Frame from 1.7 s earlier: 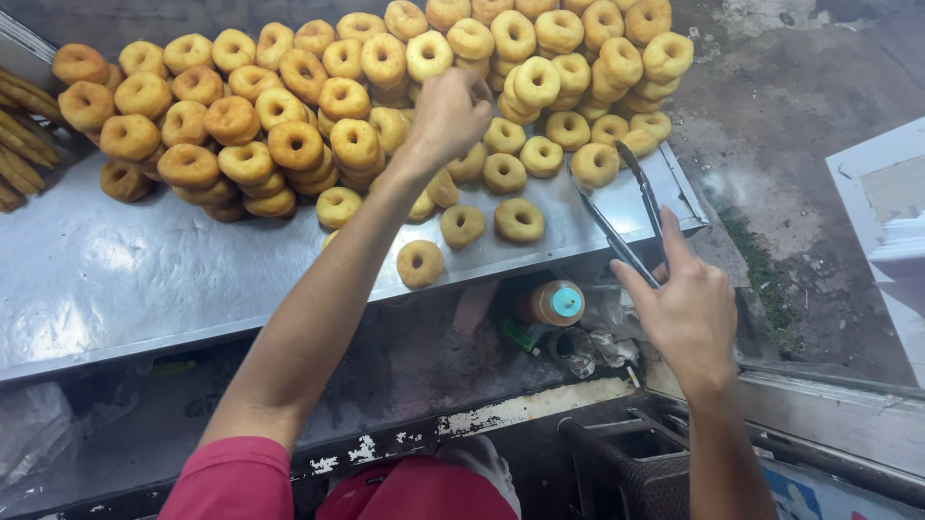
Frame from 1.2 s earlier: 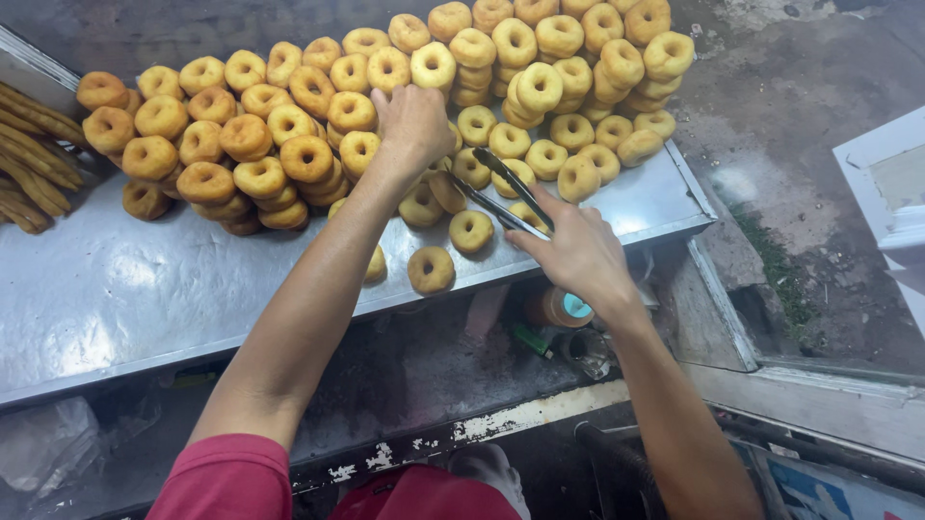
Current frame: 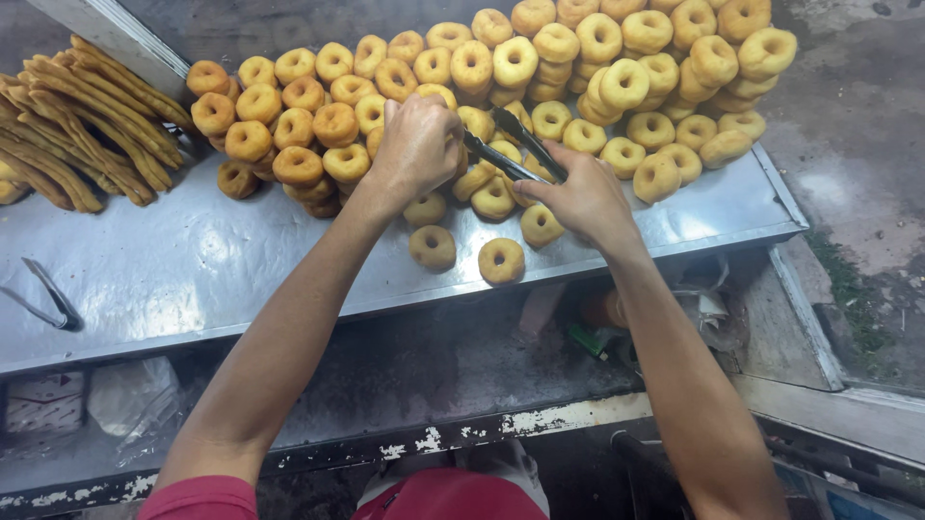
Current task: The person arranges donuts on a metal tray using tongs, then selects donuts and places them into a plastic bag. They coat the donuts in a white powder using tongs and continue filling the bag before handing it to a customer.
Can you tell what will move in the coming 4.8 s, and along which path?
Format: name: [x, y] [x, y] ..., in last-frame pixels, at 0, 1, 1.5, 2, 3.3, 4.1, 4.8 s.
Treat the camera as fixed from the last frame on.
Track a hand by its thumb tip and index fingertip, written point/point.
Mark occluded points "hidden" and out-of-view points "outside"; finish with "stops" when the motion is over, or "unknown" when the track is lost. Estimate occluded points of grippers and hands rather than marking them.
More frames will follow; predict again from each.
black metal tongs: [517, 153] [676, 207] [804, 254] [635, 240] [668, 192] [678, 188] [684, 189]
golden ring donut: [502, 157] [637, 120] [746, 171] stops
pale yellow ring donut: hidden hidden hidden hidden [595, 102] [636, 79] [644, 66]
pale yellow ring donut: hidden hidden hidden hidden [636, 115] [636, 115] [652, 102]
left hand: [451, 142]/[458, 144] [445, 142]/[452, 133] [513, 114]/[521, 104] [536, 107]/[535, 83] [565, 118]/[559, 94] [609, 69]/[593, 79] [623, 72]/[609, 66]
right hand: [516, 190]/[537, 148] [676, 271]/[694, 231] [761, 296]/[825, 269] [628, 289]/[673, 236] [667, 238]/[699, 194] [675, 238]/[719, 187] [680, 241]/[726, 190]

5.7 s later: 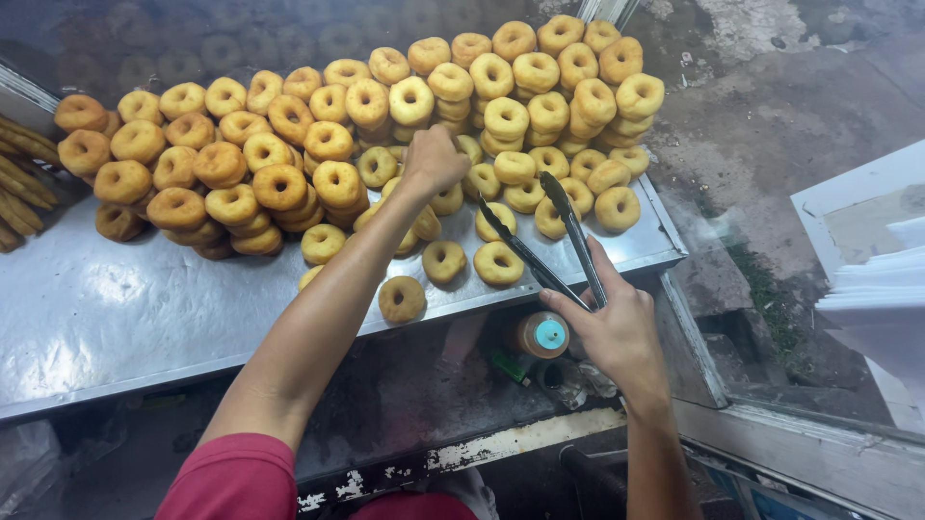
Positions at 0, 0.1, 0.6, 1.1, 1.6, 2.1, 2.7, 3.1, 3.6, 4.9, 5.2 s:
black metal tongs: [549, 246] [550, 245] [541, 257] [542, 259] [543, 260] [545, 262] [550, 264] [548, 266] [547, 265] [476, 258] [456, 248]
left hand: [458, 160]/[456, 149] [456, 162]/[458, 142] [440, 168]/[442, 140] [428, 192]/[434, 142] [436, 167]/[442, 144] [407, 145]/[411, 140] [365, 160]/[367, 154] [389, 145]/[384, 140] [401, 172]/[407, 154] [272, 323]/[263, 301] [313, 280]/[307, 254]
right hand: [546, 298]/[595, 241] [544, 300]/[595, 240] [541, 316]/[589, 252] [543, 318]/[591, 253] [545, 321]/[594, 253] [547, 323]/[597, 253] [550, 330]/[601, 259] [550, 329]/[599, 258] [549, 328]/[596, 253] [490, 302]/[496, 236] [474, 289]/[481, 229]

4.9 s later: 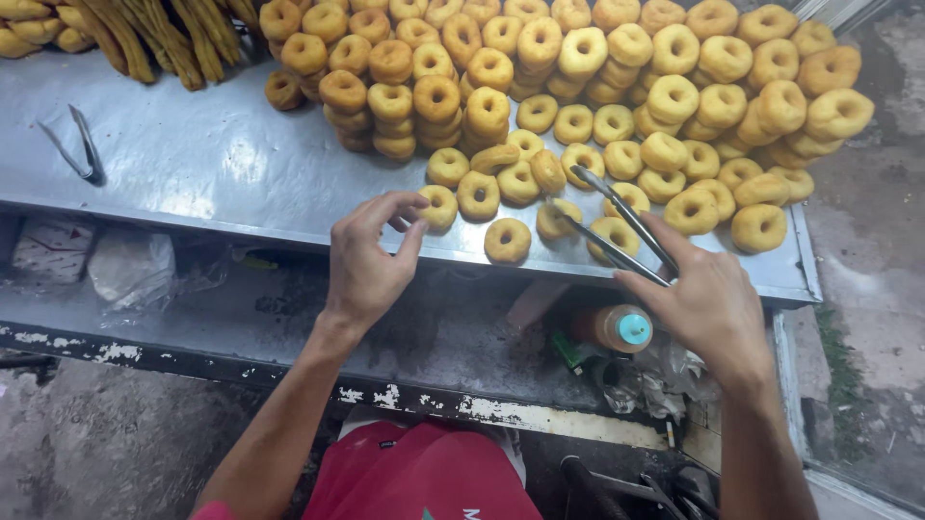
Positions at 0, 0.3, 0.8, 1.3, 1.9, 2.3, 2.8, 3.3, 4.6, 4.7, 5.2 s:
black metal tongs: [619, 231] [601, 216] [651, 180] [653, 178] [556, 146] [544, 143] [587, 143] [553, 140] [542, 126] [565, 141] [631, 198]
golden ring donut: [548, 170] [548, 170] [610, 118] [604, 120] hidden hidden hidden hidden hidden hidden hidden
left hand: [423, 221]/[423, 199] [469, 196]/[473, 170] [574, 117]/[546, 92] [566, 119]/[551, 113] [513, 90]/[517, 88] [501, 92]/[504, 95] [530, 87]/[537, 91] [513, 131]/[517, 107] [502, 146]/[502, 109] [505, 145]/[506, 108] [546, 120]/[543, 113]
right hand: [619, 277]/[646, 217] [607, 260]/[631, 205] [657, 234]/[664, 200] [665, 229]/[670, 194] [561, 174]/[566, 156] [543, 188]/[568, 135] [584, 180]/[606, 145] [552, 182]/[576, 146] [538, 168]/[554, 137] [564, 178]/[581, 143] [629, 241]/[660, 194]

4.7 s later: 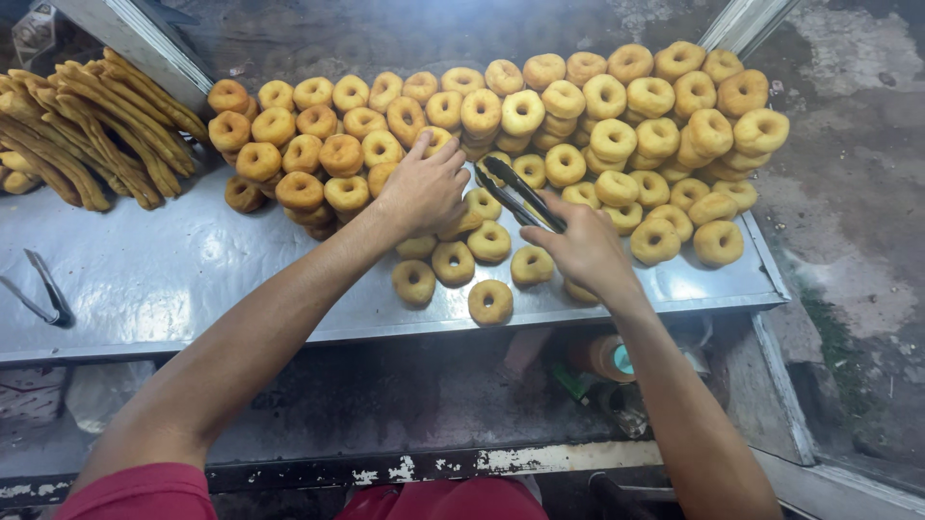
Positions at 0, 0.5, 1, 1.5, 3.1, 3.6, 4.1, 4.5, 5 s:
black metal tongs: [517, 195] [588, 238] [604, 239] [610, 239] hidden [681, 338] [486, 430] [373, 345] hidden
left hand: [465, 203]/[459, 169] [499, 170]/[494, 164] [486, 213]/[487, 164] [471, 170]/[461, 163] [519, 137]/[504, 134] [444, 382]/[435, 354] outside outside outside
right hand: [524, 230]/[533, 193] [595, 280]/[614, 229] [612, 286]/[631, 234] [620, 289]/[642, 236] unknown

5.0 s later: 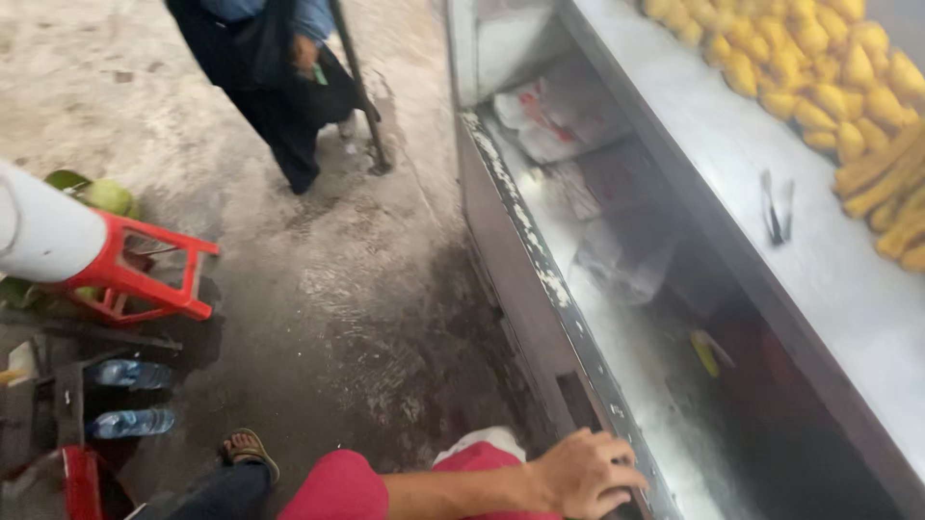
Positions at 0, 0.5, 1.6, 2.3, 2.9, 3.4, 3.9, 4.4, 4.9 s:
clear plastic bag: [622, 263] [622, 263] [622, 263] [622, 263] [622, 263] [550, 177] [556, 178] [562, 184] [507, 227]
left hand: [623, 496]/[639, 478] [472, 424]/[474, 408] [448, 391]/[460, 382] [480, 417]/[485, 403] [602, 359]/[590, 377] [551, 242]/[561, 234] [535, 240]/[553, 227] [542, 239]/[547, 233] [493, 270]/[500, 269]

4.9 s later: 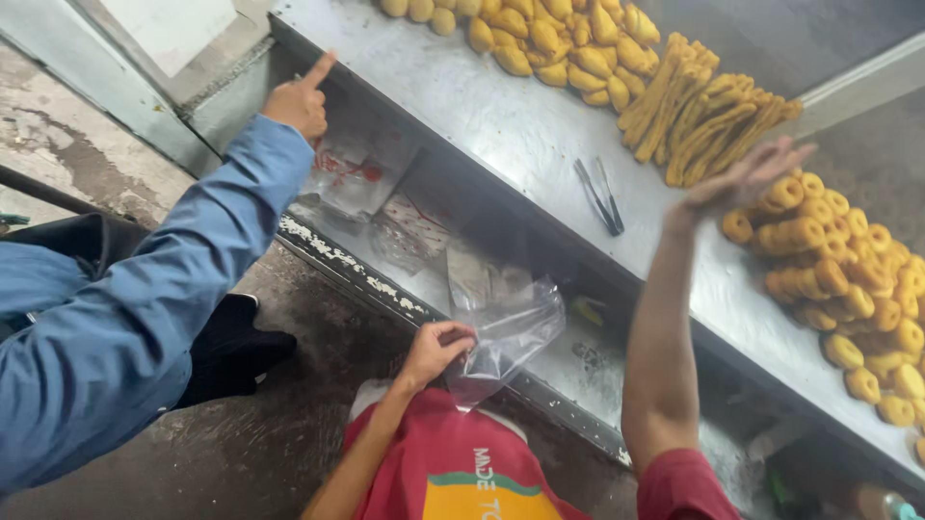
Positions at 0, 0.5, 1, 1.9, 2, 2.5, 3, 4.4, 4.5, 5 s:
clear plastic bag: [503, 339] [492, 322] [466, 336] [561, 316] [563, 310] [536, 281] [516, 278] [555, 336] [550, 335] [536, 345]
left hand: [471, 340]/[475, 334] [461, 323]/[465, 314] [459, 313]/[463, 299] [553, 315]/[551, 290] [557, 313]/[560, 297] [548, 321]/[547, 319] [546, 314]/[549, 319] [564, 349]/[557, 338] [564, 349]/[557, 342] [535, 310]/[536, 328]
right hand: [694, 126]/[729, 99] [531, 182]/[514, 147] [491, 324]/[479, 302] [590, 310]/[586, 300] [573, 311]/[582, 295] [541, 331]/[569, 266] [535, 315]/[546, 306] [557, 352]/[562, 336] [553, 353]/[563, 331] [547, 365]/[540, 352]

